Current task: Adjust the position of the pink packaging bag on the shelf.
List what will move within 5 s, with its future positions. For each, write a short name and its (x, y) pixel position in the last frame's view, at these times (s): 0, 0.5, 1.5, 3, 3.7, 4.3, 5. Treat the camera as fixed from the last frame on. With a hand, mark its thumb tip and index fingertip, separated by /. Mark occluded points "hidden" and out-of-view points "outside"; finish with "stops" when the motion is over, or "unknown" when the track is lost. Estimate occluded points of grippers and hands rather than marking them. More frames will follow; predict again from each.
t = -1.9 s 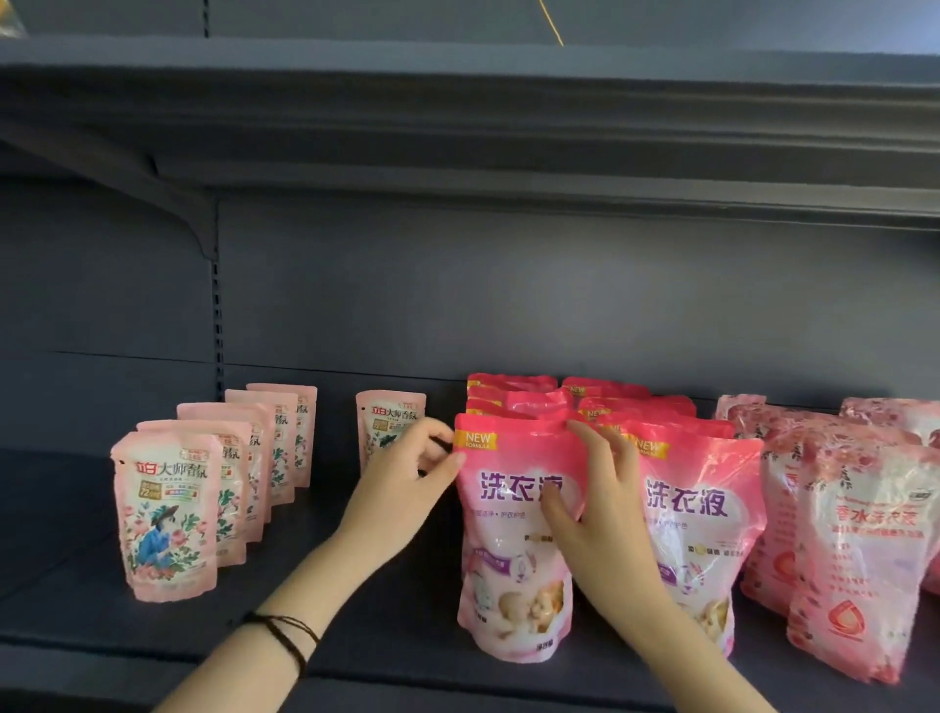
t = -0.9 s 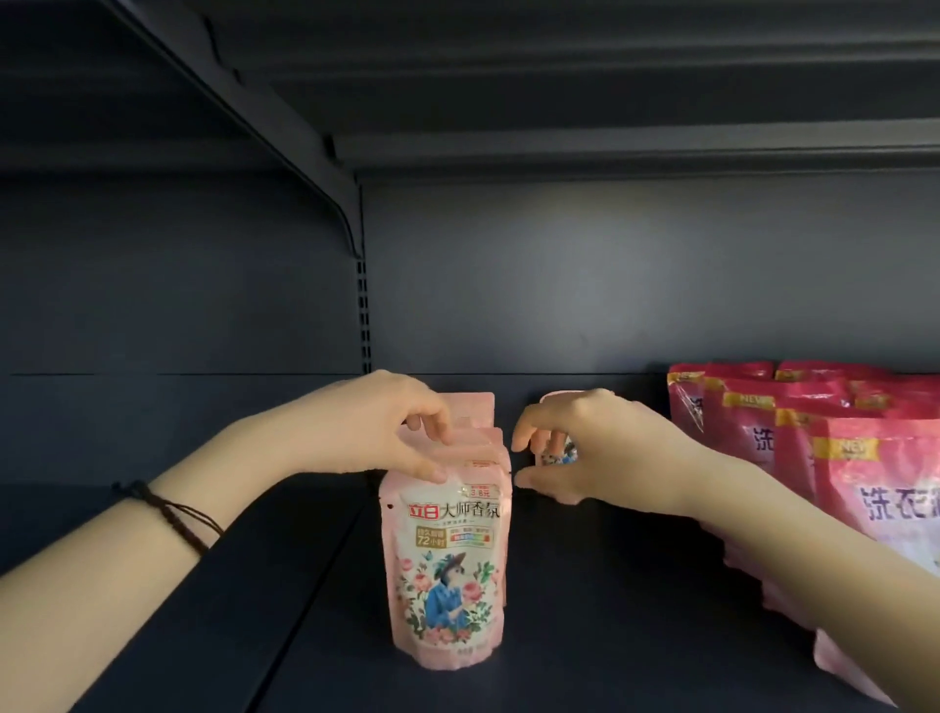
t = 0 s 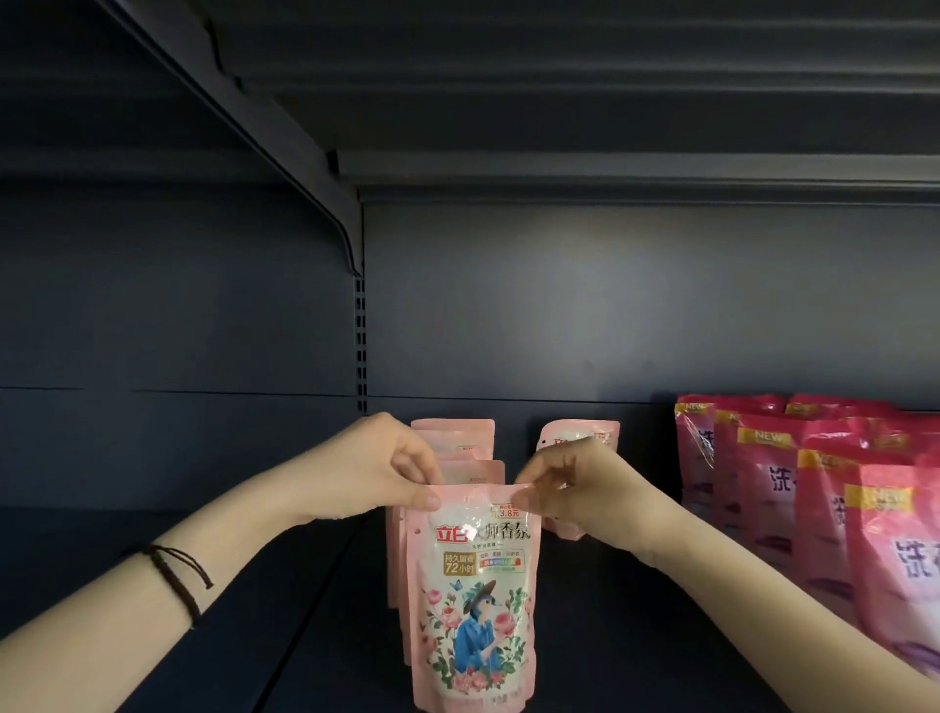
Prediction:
small pale pink floral pouch: (473, 600) (584, 511) (567, 505) stops
small pale pink floral pouch: (467, 472) (467, 472) (452, 545) hidden (567, 518) stops
small pale pink floral pouch: hidden hidden hidden (570, 530) (614, 548) stops
pair of small pale pink floral pouches: (455, 440) (455, 440) (455, 440) (455, 440) (455, 440) (444, 496) (454, 471)
left hand: (442, 508)/(443, 499) (557, 431)/(567, 430) (475, 443)/(475, 441) (531, 449)/(534, 435) (499, 458)/(493, 446) (424, 429)/(425, 399) (437, 396)/(435, 411)
right hand: (513, 499)/(513, 505) (624, 430)/(621, 434) (547, 442)/(536, 429) (607, 439)/(604, 449) (580, 453)/(573, 429) (466, 435)/(466, 398) (494, 400)/(493, 406)

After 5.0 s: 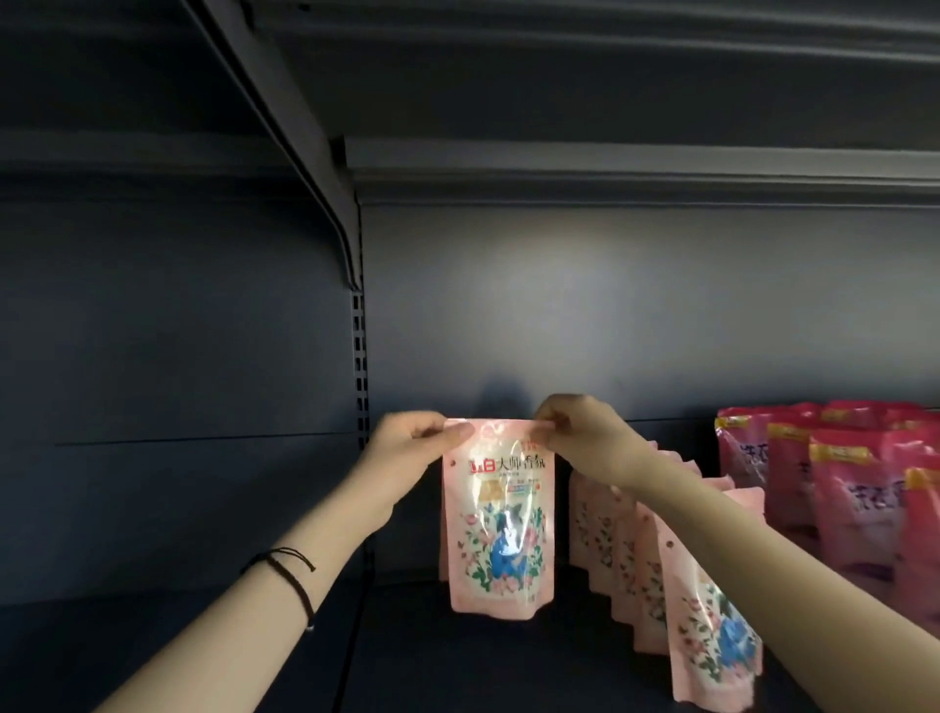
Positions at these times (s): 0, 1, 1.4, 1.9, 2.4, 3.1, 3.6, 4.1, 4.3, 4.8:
pair of small pale pink floral pouches: (499, 517) outside outside (836, 694) (824, 711) (824, 711) (824, 711) (824, 711) (824, 711) hidden
hot pink baby detergent pouch: (924, 551) (924, 551) (924, 551) (924, 551) (924, 551) outside outside outside outside outside
left hand: (472, 429)/(472, 447) (735, 509)/(760, 537) (752, 539)/(778, 568) (707, 599)/(780, 605) (722, 582)/(693, 541) outside outside outside outside outside
right hand: (534, 428)/(534, 435) (826, 515)/(831, 529) (826, 550)/(825, 529) (879, 592)/(783, 554) (919, 620)/(939, 550) outside outside outside outside outside

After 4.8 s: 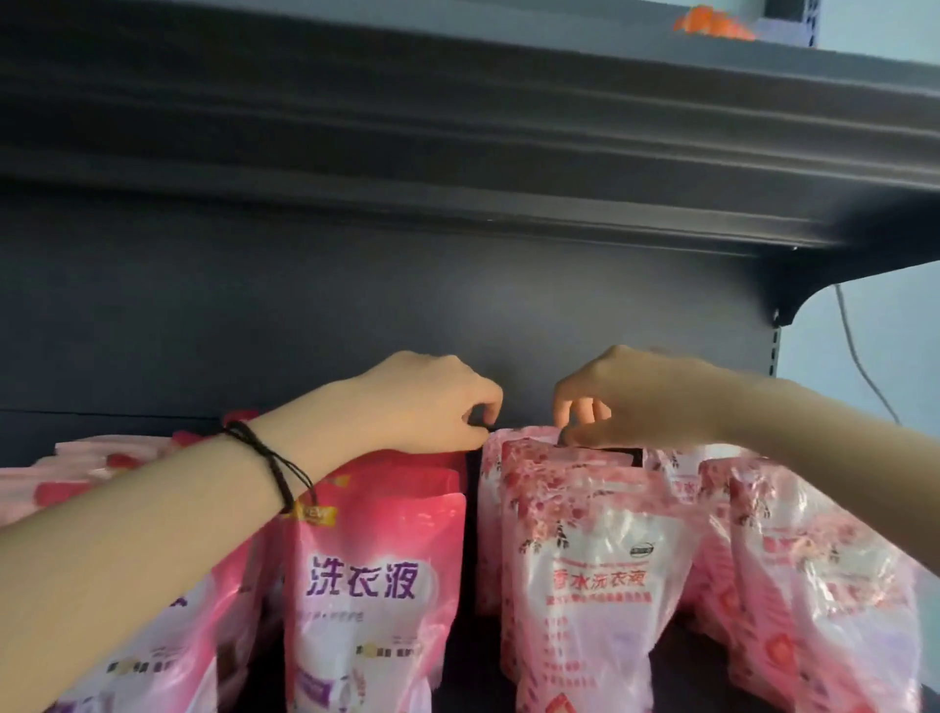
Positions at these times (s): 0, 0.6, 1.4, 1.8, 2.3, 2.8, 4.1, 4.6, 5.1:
pink perfumed detergent pouch: (514, 437) (515, 447) (554, 436) (570, 419) (570, 419) (570, 419) hidden hidden hidden
pink perfumed detergent pouch: (551, 459) (551, 459) (551, 459) (569, 468) (557, 465) (581, 446) hidden hidden hidden
pink perfumed detergent pouch: (599, 617) (599, 617) (599, 617) (599, 617) (599, 617) (599, 617) (608, 643) (618, 647) (595, 631)
left hand: (494, 431)/(497, 423) (503, 440)/(493, 439) (552, 419)/(546, 417) (539, 436)/(530, 446) (527, 433)/(517, 443) (552, 472)/(540, 468) (591, 504)/(536, 508) (597, 490)/(614, 435) (541, 615)/(538, 595)
right hand: (559, 437)/(554, 432) (550, 436)/(538, 427) (571, 425)/(577, 429) (577, 436)/(592, 454) (585, 449)/(587, 448) (619, 480)/(631, 477) (639, 499)/(655, 514) (682, 489)/(665, 500) (686, 604)/(655, 648)

